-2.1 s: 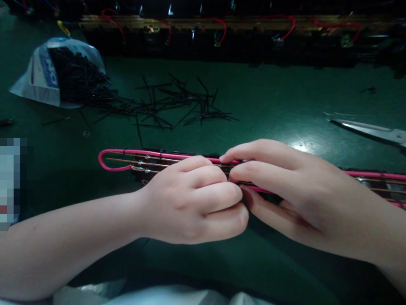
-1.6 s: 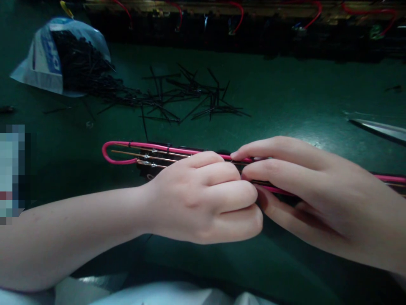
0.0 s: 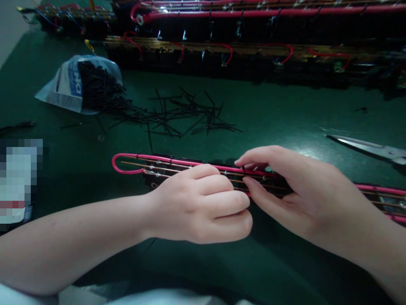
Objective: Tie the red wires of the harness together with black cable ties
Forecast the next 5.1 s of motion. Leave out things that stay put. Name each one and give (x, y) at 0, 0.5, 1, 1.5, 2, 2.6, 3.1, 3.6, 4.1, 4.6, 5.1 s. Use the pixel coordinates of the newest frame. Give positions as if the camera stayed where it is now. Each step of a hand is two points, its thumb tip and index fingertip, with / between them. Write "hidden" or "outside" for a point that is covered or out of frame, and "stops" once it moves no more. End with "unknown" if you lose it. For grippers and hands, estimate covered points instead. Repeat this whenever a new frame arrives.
long black harness assembly with red wires: (268, 185) (270, 186) (270, 185) (271, 185) (278, 185) (292, 182) (293, 183) (294, 182) (300, 182) (300, 184) (303, 185)
left hand: (243, 206)/(237, 214) (241, 209)/(238, 216) (237, 211)/(228, 215) (239, 218)/(230, 221) (238, 209)/(244, 214) (235, 182)/(233, 170) (239, 181)/(230, 153) (238, 179)/(231, 153) (239, 180)/(231, 154) (176, 123)/(179, 123) (167, 125)/(168, 132)
right hand: (248, 176)/(238, 173) (246, 180)/(237, 178) (255, 175)/(239, 176) (248, 182)/(238, 185) (245, 186)/(228, 172) (244, 183)/(237, 172) (241, 184)/(238, 171) (238, 184)/(237, 170) stops

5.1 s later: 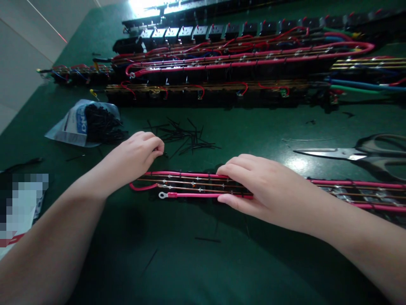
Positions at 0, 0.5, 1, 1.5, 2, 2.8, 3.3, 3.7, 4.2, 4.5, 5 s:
long black harness assembly with red wires: (268, 189) (267, 189) (266, 190) (265, 189) (266, 188) (259, 188) (259, 188) (261, 193) (260, 193) stops
black cable tie: (165, 154) (164, 158) (163, 154) (182, 169) (211, 192) (232, 167) (232, 166) (219, 181) (216, 204) (220, 201) (217, 194)
left hand: (158, 149)/(159, 154) (164, 154)/(164, 158) (161, 152)/(161, 157) (217, 223)/(214, 226) (212, 198)/(203, 206) (215, 195)/(207, 182) (216, 193)/(203, 184) (211, 195)/(214, 189) (216, 195)/(213, 188) (224, 202)/(212, 186) (223, 200)/(213, 176)
right hand: (217, 195)/(218, 183) (217, 195)/(217, 183) (217, 195)/(218, 184) (216, 195)/(220, 185) (216, 197)/(214, 196) (230, 160)/(237, 164) (227, 162)/(236, 163) (225, 177)/(227, 183) (223, 183)/(223, 190) (222, 186)/(218, 192) (221, 188)/(217, 193)

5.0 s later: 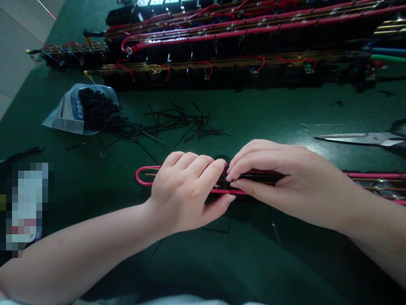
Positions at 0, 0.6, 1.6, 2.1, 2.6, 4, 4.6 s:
left hand: (234, 191)/(223, 166) (234, 189)/(222, 168) (236, 190)/(221, 169) (236, 191)/(222, 168) (234, 190)/(222, 167) (233, 190)/(223, 165) (212, 186)/(230, 175)
right hand: (233, 178)/(228, 184) (235, 178)/(232, 183) (234, 179)/(230, 181) (235, 179)/(230, 180) (235, 179)/(230, 181) (235, 178)/(231, 183) (246, 165)/(234, 177)

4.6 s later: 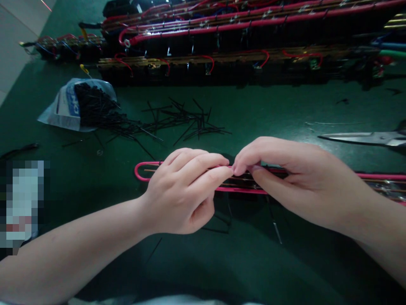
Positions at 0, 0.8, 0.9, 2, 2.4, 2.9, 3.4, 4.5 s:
black cable tie: (230, 191) (228, 170) (228, 169) (233, 177) (233, 181) (232, 185) (232, 185) (226, 186)
left hand: (212, 186)/(231, 174) (228, 208)/(228, 208) (227, 208)/(229, 206) (235, 188)/(225, 190) (239, 188)/(225, 188) (240, 188)/(224, 188) (242, 187)/(225, 187) (219, 185)/(222, 193)
right hand: (248, 165)/(236, 176) (238, 171)/(232, 178) (238, 170)/(233, 177) (237, 173)/(234, 176) (236, 176)/(234, 180) (235, 182)/(233, 188) (235, 183)/(232, 192) (241, 180)/(231, 192)

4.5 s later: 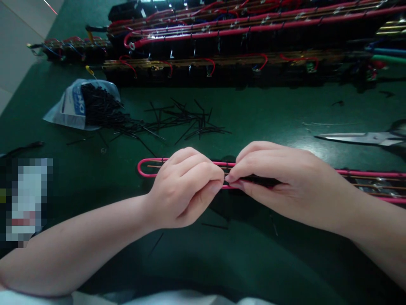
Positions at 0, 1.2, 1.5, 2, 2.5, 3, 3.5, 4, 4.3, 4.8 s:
long black harness assembly with red wires: (277, 179) (278, 178) (281, 177) (287, 177) (286, 178) (286, 178) (285, 178) (284, 178) stops
black cable tie: (226, 181) (244, 157) (244, 156) (241, 156) (240, 163) (246, 158) (246, 155) (238, 162) (233, 166) (230, 173)
left hand: (220, 180)/(222, 188) (225, 181)/(235, 177) (227, 179)/(234, 177) (221, 178)/(234, 177) (224, 179)/(234, 177) (226, 182)/(239, 176) (224, 181)/(240, 175) (227, 190)/(237, 178) (229, 188)/(236, 178) (231, 192)/(240, 198)
right hand: (240, 176)/(230, 187) (259, 159)/(241, 156) (247, 157)/(241, 159) (239, 159)/(238, 157) (238, 158)/(237, 166) (236, 159)/(240, 168) (236, 152)/(244, 158) (237, 157)/(233, 163) (235, 164)/(231, 172) (233, 168)/(228, 176)

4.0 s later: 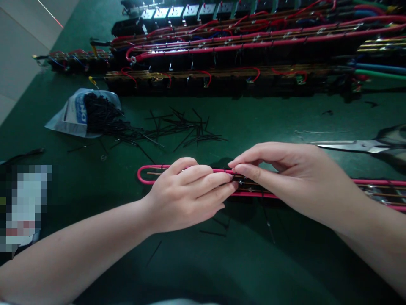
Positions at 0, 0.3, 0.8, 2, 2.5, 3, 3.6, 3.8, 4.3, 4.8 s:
black cable tie: (233, 169) (228, 174) (226, 180) (226, 177) (227, 183) (226, 183) (225, 183) (228, 184) (230, 188) (231, 189)
left hand: (224, 197)/(233, 185) (226, 195)/(232, 185) (228, 198)/(236, 205) (219, 197)/(224, 206) (227, 198)/(229, 205) (231, 192)/(227, 200) (231, 191)/(223, 194) (232, 193)/(224, 192) (238, 196)/(226, 194) (238, 195)/(222, 191)
right hand: (232, 165)/(228, 171) (230, 172)/(227, 180) (228, 176)/(225, 183) (231, 172)/(226, 181) (230, 173)/(227, 182) (231, 179)/(225, 190) (230, 183)/(223, 184) (230, 183)/(229, 185) (232, 186)/(229, 191) (233, 185)/(230, 192)

